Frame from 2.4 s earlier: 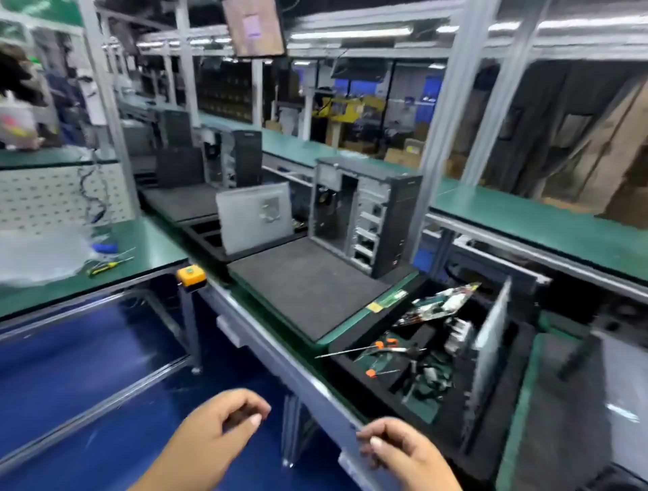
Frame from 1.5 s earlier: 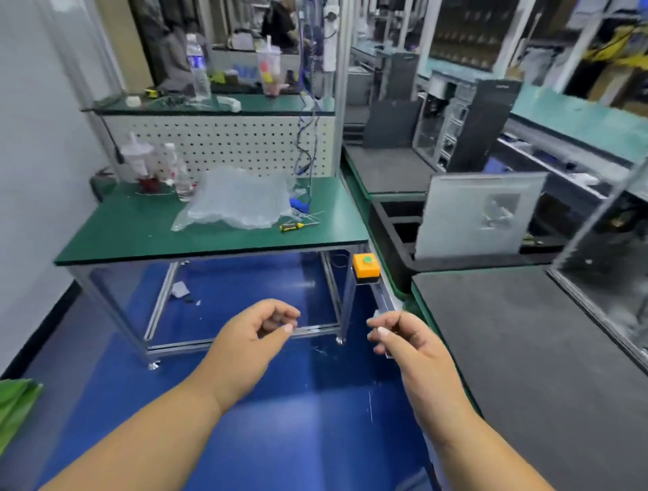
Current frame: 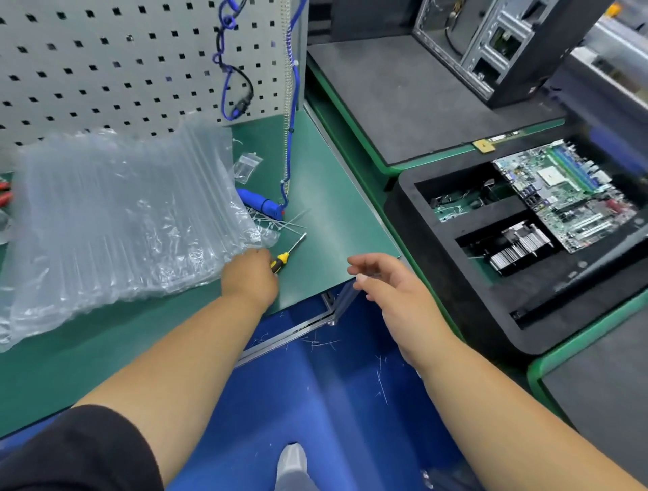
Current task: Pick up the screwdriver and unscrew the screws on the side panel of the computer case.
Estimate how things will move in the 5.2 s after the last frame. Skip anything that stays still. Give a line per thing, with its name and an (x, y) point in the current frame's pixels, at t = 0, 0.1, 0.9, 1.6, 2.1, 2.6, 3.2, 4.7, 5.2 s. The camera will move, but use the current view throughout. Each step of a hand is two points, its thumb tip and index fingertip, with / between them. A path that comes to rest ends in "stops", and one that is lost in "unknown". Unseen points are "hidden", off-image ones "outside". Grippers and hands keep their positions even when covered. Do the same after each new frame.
yellow and black screwdriver: (281, 259) (293, 257) outside hidden hidden hidden hidden hidden hidden
left hand: (269, 271)/(271, 266) (288, 271)/(286, 265) outside unknown
right hand: (360, 276)/(350, 260) (364, 270)/(353, 256) outside unknown

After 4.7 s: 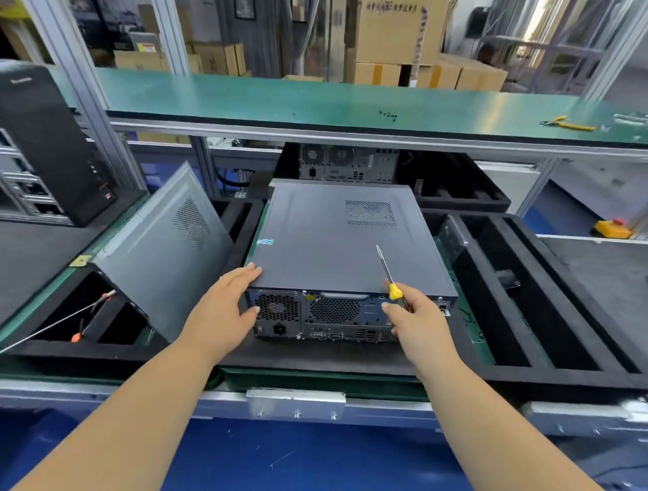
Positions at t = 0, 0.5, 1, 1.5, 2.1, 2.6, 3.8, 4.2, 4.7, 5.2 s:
yellow and black screwdriver: (395, 291) (339, 314) (320, 335) (316, 337) (308, 347) (306, 349) (322, 301) (328, 304) (322, 301) (329, 302)
closed dark gray computer case: (349, 253) (348, 251) (342, 254) (339, 254) (338, 253) (336, 252) (342, 228) (351, 228) (356, 226) (351, 226)
left hand: (257, 308)/(259, 266) (292, 307)/(297, 275) (304, 295)/(320, 269) (306, 295)/(320, 270) (305, 295)/(320, 271) (305, 293)/(319, 270) (322, 261)/(334, 244) (323, 264)/(333, 242) (320, 263)/(329, 245) (320, 262)/(329, 256)
right hand: (386, 300)/(385, 281) (341, 325)/(339, 316) (321, 340)/(316, 336) (318, 343)/(312, 338) (310, 330)/(289, 336) (304, 328)/(284, 340) (323, 286)/(309, 294) (326, 295)/(316, 300) (322, 287)/(308, 295) (330, 287)/(313, 296)

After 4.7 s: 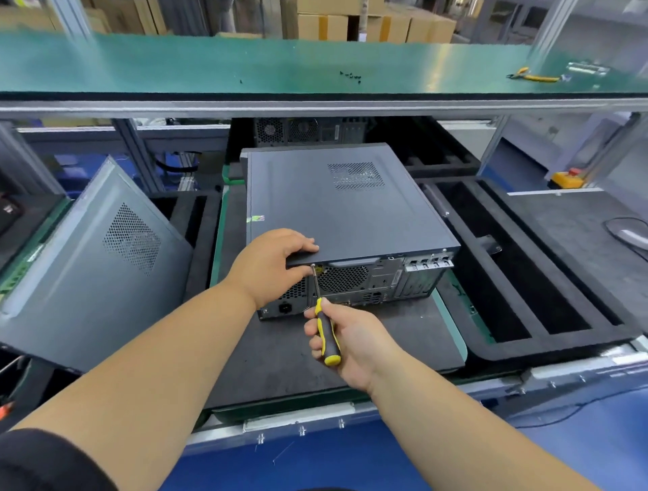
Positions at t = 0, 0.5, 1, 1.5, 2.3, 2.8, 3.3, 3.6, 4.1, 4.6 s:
left hand: (310, 270)/(317, 247) (310, 269)/(319, 260) (309, 268)/(318, 266) stops

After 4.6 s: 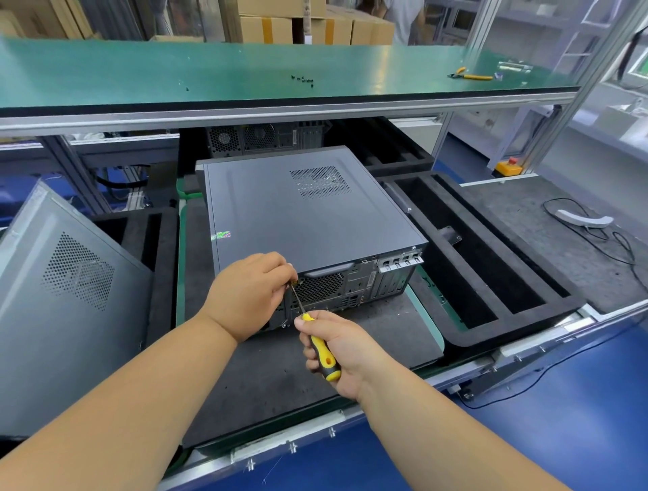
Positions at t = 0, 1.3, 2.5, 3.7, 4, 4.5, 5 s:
yellow and black screwdriver: (315, 337) (314, 334) (334, 338) (326, 331) stops
right hand: (292, 323)/(295, 324) (302, 317)/(291, 320) (316, 327)/(311, 326) (307, 322)/(302, 321) (313, 314)/(292, 321) (301, 323)/(296, 319) (308, 325)/(300, 323)

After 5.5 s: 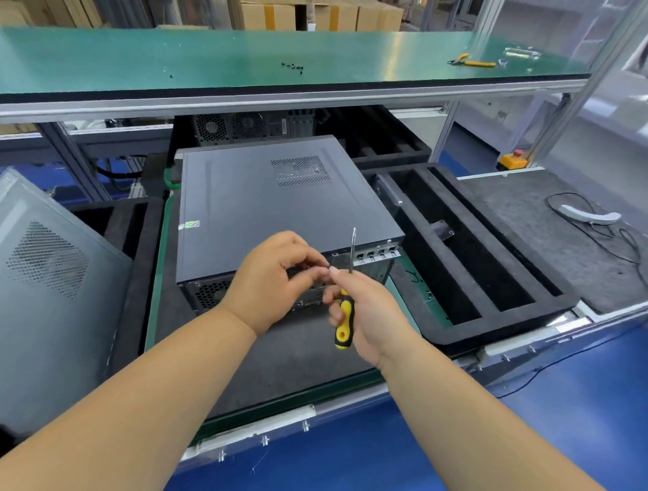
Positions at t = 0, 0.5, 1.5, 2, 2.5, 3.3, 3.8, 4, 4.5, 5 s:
yellow and black screwdriver: (347, 302) (428, 298) (421, 281) (415, 280) (418, 283) (413, 288) (415, 274) (416, 285) (416, 276) (413, 288)
closed dark gray computer case: (283, 221) (283, 221) (283, 219) (277, 219) (277, 219) (276, 219) (267, 218) (264, 220) (269, 220) (275, 219)
left hand: (322, 269)/(325, 267) (397, 279)/(399, 248) (381, 252)/(383, 227) (385, 243)/(396, 224) (387, 241)/(397, 224) (385, 242)/(396, 223) (385, 242)/(396, 221) (381, 242)/(396, 221) stops
right hand: (327, 273)/(322, 279) (406, 275)/(406, 281) (417, 280)/(415, 270) (414, 277)/(406, 272) (417, 280)/(407, 274) (411, 275)/(396, 275) (409, 270)/(410, 268) (417, 278)/(405, 293) (411, 279)/(416, 294) (411, 276)/(403, 291)

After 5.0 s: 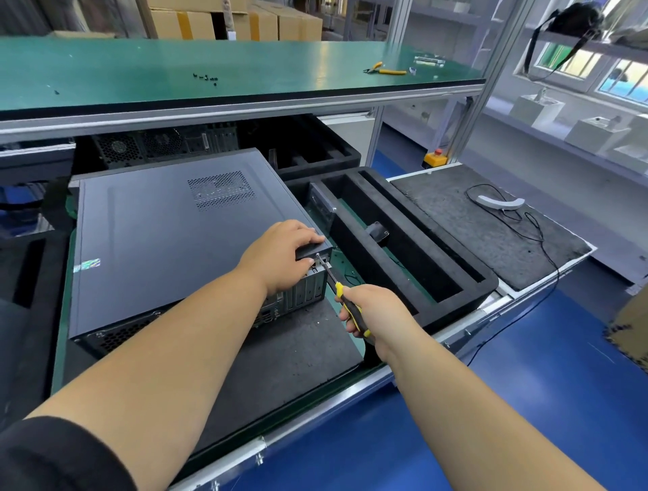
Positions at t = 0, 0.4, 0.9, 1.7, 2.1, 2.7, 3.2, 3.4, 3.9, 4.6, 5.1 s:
left hand: (309, 257)/(324, 235) (310, 257)/(323, 235) (310, 257)/(324, 236) (316, 252)/(324, 235) (318, 250)/(324, 237) (317, 249)/(324, 236) (314, 250)/(323, 236) (309, 252)/(324, 236) (307, 252)/(325, 236) (314, 271)/(326, 271) (314, 262)/(329, 261)
right hand: (341, 288)/(335, 304) (344, 285)/(330, 306) (329, 295)/(339, 302) (346, 289)/(331, 311) (339, 292)/(343, 301) (342, 287)/(344, 301) (346, 289)/(339, 304) (337, 292)/(347, 300) (340, 291)/(339, 302) (347, 290)/(335, 291) (341, 295)/(328, 299)

